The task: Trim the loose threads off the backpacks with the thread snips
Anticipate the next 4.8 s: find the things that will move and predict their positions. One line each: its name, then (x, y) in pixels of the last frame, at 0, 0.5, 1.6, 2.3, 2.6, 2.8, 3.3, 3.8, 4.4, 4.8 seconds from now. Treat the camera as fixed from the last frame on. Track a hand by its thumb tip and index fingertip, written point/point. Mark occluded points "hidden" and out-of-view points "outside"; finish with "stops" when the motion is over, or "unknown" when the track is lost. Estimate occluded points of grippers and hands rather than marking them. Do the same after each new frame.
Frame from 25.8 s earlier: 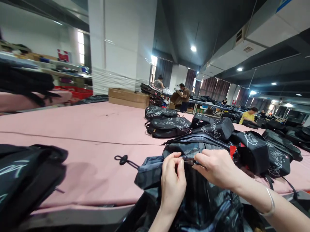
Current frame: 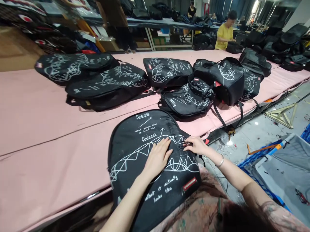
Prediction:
black backpack with white scribble print: (154, 166) (155, 165) (154, 161) (155, 159) (154, 160) (155, 159) (156, 159) (156, 158) (152, 149) (148, 147)
thread snips: (187, 144) (189, 163) (188, 130) (185, 129) (183, 129) (184, 131) (185, 132) (207, 167) (206, 150) (205, 163)
left hand: (171, 150)/(171, 141) (174, 155)/(175, 145) (166, 132)/(171, 129) (179, 131)/(179, 133) (176, 130)/(176, 132) (175, 130)/(175, 132) (175, 128)/(175, 131) (184, 199)/(185, 166) (191, 153)/(190, 146) (196, 152)/(196, 157)
right hand: (183, 151)/(184, 145) (193, 160)/(190, 163) (182, 134)/(181, 134) (178, 137)/(180, 133) (180, 133)/(182, 132) (185, 134)/(184, 132) (185, 134)/(183, 133) (205, 176)/(203, 165) (203, 155)/(206, 148) (205, 164)/(206, 165)

